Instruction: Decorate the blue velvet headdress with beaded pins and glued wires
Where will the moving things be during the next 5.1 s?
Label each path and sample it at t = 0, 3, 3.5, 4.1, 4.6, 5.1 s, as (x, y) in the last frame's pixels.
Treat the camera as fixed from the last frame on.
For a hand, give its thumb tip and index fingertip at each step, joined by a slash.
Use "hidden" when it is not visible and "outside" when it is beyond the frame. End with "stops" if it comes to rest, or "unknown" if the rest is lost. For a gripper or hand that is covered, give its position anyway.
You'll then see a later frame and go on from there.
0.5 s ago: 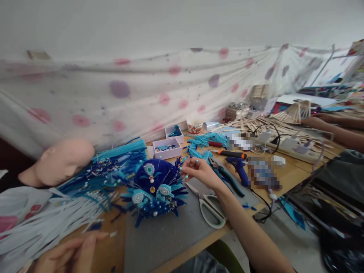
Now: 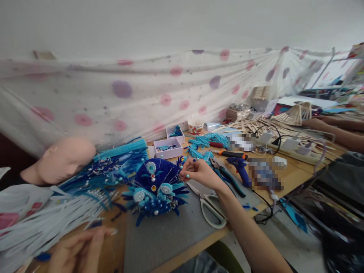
thin wires tipped with turquoise pearl beads: (189, 169) (192, 174) (194, 174) (222, 190) (221, 198) (209, 200)
right hand: (178, 176)/(183, 173) (179, 180)/(182, 177) (180, 178)/(181, 180) (205, 195)/(213, 198) (199, 207)/(206, 204) (198, 193)/(195, 209)

